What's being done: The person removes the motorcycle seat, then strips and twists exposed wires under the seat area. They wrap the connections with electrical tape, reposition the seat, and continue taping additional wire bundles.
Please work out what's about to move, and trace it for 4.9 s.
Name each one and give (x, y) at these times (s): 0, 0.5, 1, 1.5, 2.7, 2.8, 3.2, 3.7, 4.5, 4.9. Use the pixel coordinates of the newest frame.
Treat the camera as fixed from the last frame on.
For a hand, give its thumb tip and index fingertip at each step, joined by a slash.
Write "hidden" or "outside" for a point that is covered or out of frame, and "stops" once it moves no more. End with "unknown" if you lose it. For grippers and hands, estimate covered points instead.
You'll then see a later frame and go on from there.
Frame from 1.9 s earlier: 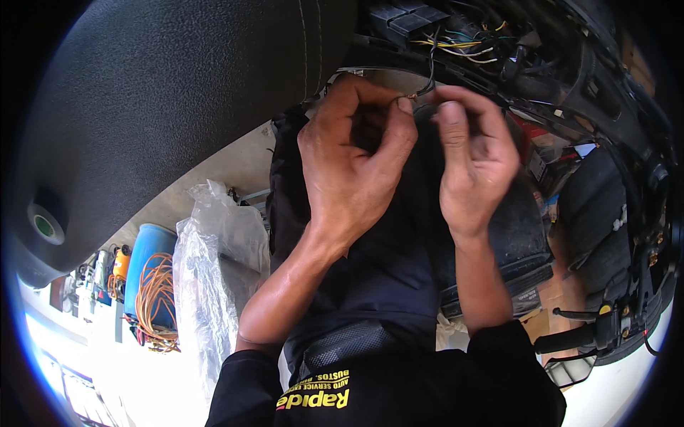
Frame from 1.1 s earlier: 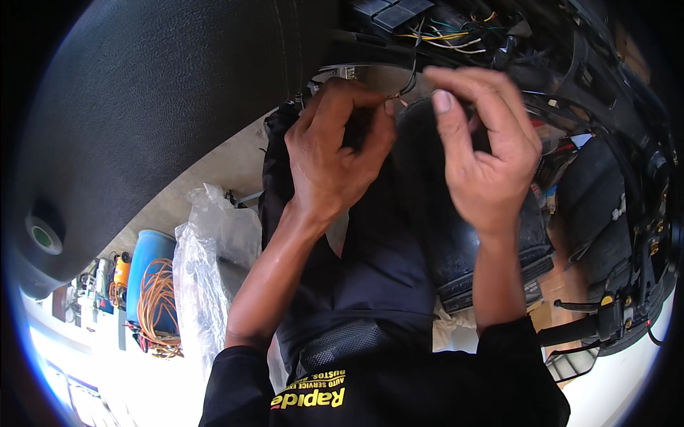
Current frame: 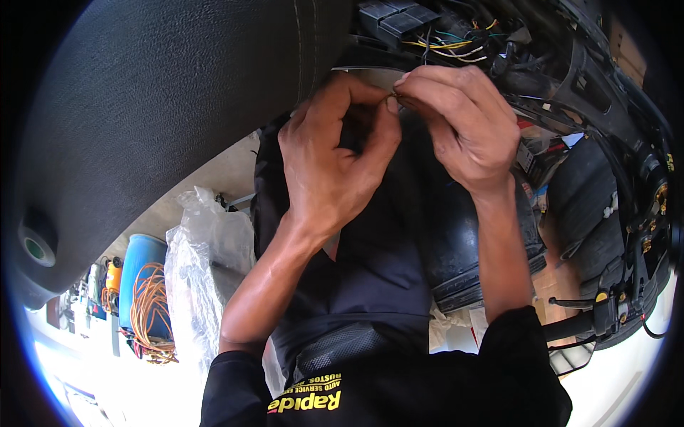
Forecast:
thin black spliced wires: (398, 96) (408, 91) (400, 106) (400, 110) (402, 105) (396, 106) (402, 99) (442, 104) hidden hidden
left hand: (393, 113)/(381, 104) (395, 101)/(384, 102) (387, 114)/(385, 107) (390, 104)/(394, 115) (388, 119)/(386, 120) (385, 111)/(382, 108) (391, 118)/(383, 117) (339, 254)/(368, 194) unknown
right hand: (415, 100)/(411, 86) (427, 95)/(421, 73) (405, 96)/(409, 88) (410, 110)/(411, 98) (420, 108)/(412, 96) (418, 106)/(407, 91) (439, 86)/(427, 78) (469, 108)/(454, 97) unknown

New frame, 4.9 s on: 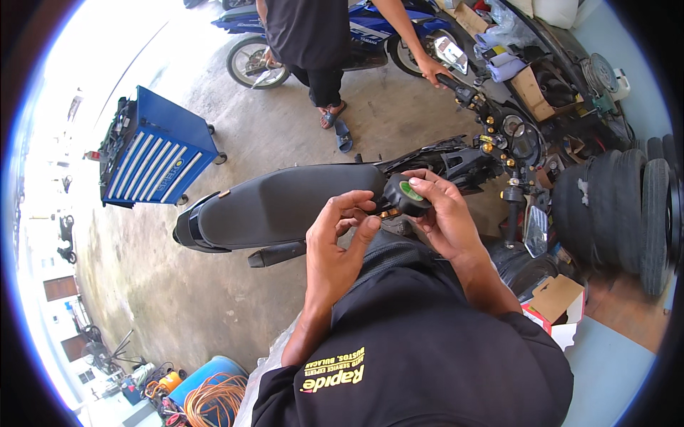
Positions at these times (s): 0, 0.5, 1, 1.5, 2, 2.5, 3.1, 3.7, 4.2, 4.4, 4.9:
black electrical tape roll with green core: (407, 195) (429, 198) (436, 207) (426, 229) (416, 257) (435, 239) (430, 252) (445, 241) (429, 215) (427, 214) (422, 212)
left hand: (378, 217)/(370, 197) (409, 214)/(402, 198) (407, 212)/(406, 200) (400, 231)/(399, 228) (395, 245)/(391, 241) (409, 222)/(411, 218) (406, 249)/(402, 241) (422, 232)/(419, 230) (411, 203)/(409, 205) (403, 197)/(402, 197) (402, 205)/(400, 206)
right hand: (412, 179)/(403, 180) (442, 184)/(438, 185) (450, 195)/(449, 194) (437, 217)/(438, 213) (425, 240)/(413, 237) (438, 217)/(422, 224) (428, 234)/(418, 234) (435, 224)/(430, 235) (420, 210)/(419, 214) (418, 207)/(417, 211) (408, 204)/(408, 208)

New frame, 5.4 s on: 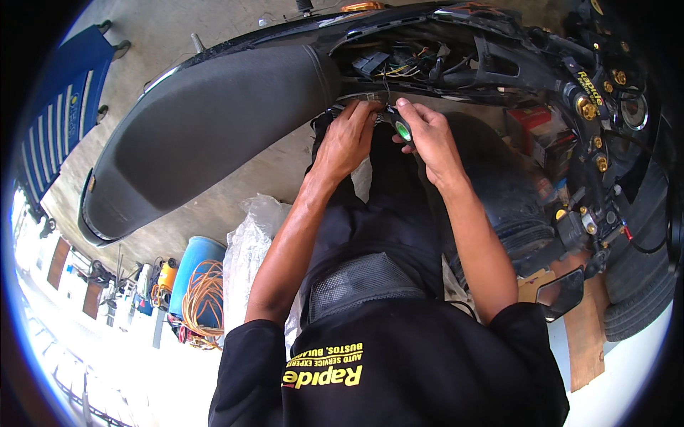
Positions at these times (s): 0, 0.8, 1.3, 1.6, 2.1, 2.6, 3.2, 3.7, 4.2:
black electrical tape roll with green core: (402, 129) (364, 87) (389, 121) (400, 121) (394, 115) (392, 119) (368, 94) (386, 116) (387, 113)
left hand: (376, 115)/(378, 107) (379, 122)/(377, 117) (381, 112)/(373, 108) (375, 117)/(368, 113) (380, 113)/(372, 111) (377, 110)/(371, 103) (376, 111)/(366, 108) (373, 107)/(363, 106) (379, 114)/(372, 111)
right hand: (400, 101)/(392, 116) (365, 66)/(373, 92) (391, 102)/(382, 97) (397, 108)/(398, 90) (401, 90)/(402, 85) (394, 106)/(388, 117) (398, 70)/(391, 62) (385, 108)/(379, 110) (401, 93)/(400, 87)

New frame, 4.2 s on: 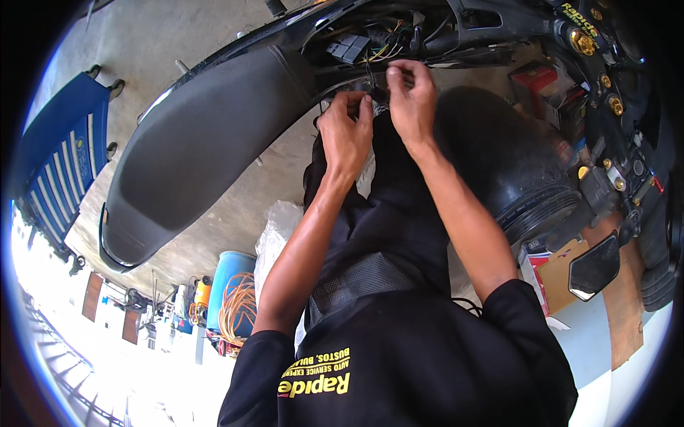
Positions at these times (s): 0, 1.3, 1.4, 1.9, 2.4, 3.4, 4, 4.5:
black electrical tape roll with green core: (376, 95) hidden hidden (388, 90) (352, 77) (383, 99) (346, 88) (372, 92)
thin black spliced wires: (371, 85) (363, 67) (364, 68) (368, 74) (371, 70) (369, 73) (373, 69) (375, 74)
left hand: (367, 97)/(361, 96) (370, 97)/(358, 81) (375, 99)/(360, 75) (371, 91)/(367, 84) (354, 83)/(369, 86) (371, 108)/(368, 84) (350, 94)/(361, 97) (363, 98)/(353, 87)
right hand: (386, 71)/(384, 66) (363, 70)/(387, 79) (364, 68)/(387, 81) (378, 66)/(374, 78) (371, 66)/(367, 76) (361, 73)/(365, 80) (370, 70)/(372, 78) (367, 81)/(373, 79)

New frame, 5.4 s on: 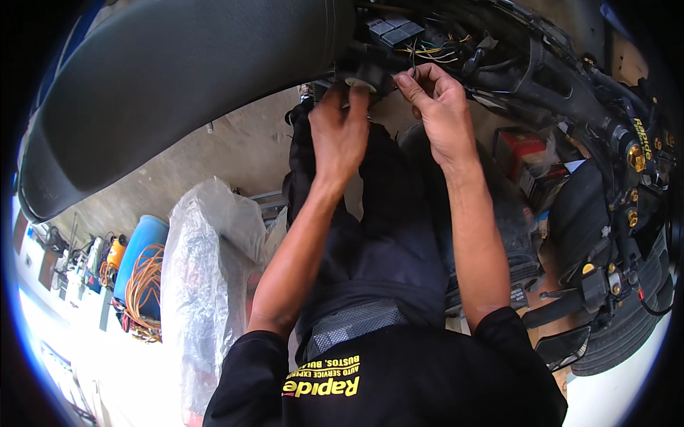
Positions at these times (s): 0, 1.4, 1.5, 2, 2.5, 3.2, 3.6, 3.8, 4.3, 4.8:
black electrical tape roll with green core: (363, 77) (367, 74) (372, 85) (390, 108) (393, 110) (374, 73) (361, 67) (366, 74) (388, 67) (364, 62)
thin black spliced wires: (406, 75) (409, 75) (413, 74) (406, 74) (408, 71) (401, 71) (388, 76) (388, 76) (389, 72) (390, 68)
left hand: (361, 89)/(361, 96) (357, 82)/(357, 97) (359, 79)/(354, 93) (372, 98)/(372, 76) (379, 103)/(380, 85) (375, 94)/(371, 89) (364, 87)/(359, 84) (370, 90)/(364, 89) (359, 84)/(357, 82) (376, 80)/(366, 96)
right hand: (397, 76)/(402, 82) (394, 74)/(402, 82) (400, 74)/(405, 80) (393, 70)/(401, 78) (398, 68)/(401, 74) (388, 71)/(394, 66) (376, 105)/(383, 80) (364, 104)/(371, 81) (425, 73)/(393, 67) (392, 82)/(390, 67)

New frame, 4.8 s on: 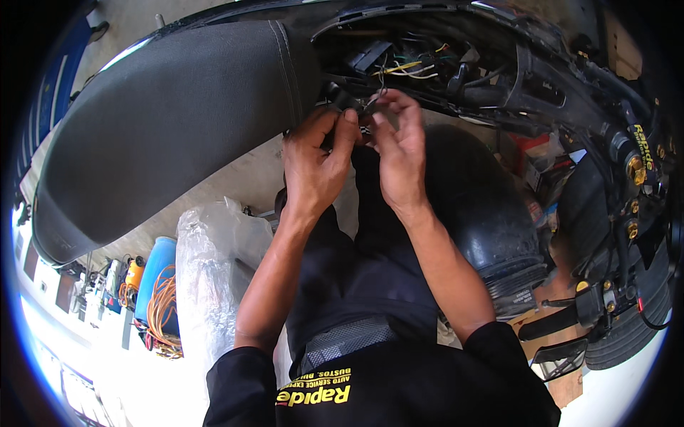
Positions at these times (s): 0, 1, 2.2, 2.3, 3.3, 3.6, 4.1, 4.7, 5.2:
black electrical tape roll with green core: (344, 99) (377, 114) (357, 104) (359, 111) (345, 95) (342, 99) (384, 121) (345, 100) (376, 116)
thin black spliced wires: (371, 101) (366, 90) (366, 118) (362, 117) (380, 80) (367, 109) (362, 111) (368, 112) (372, 98)
left hand: (357, 118)/(350, 133) (355, 123)/(348, 118) (354, 126)/(353, 132) (350, 127)/(352, 133) (362, 125)/(366, 117) (360, 126)/(366, 134) (352, 125)/(352, 136) (363, 119)/(376, 137) (359, 129)/(354, 130)
right hand: (374, 115)/(373, 97) (371, 126)/(379, 114) (376, 120)/(370, 107) (370, 122)/(371, 109) (359, 106)/(348, 89) (383, 122)/(372, 103) (386, 119)/(379, 118) (378, 123)/(362, 96) (360, 125)/(383, 114)

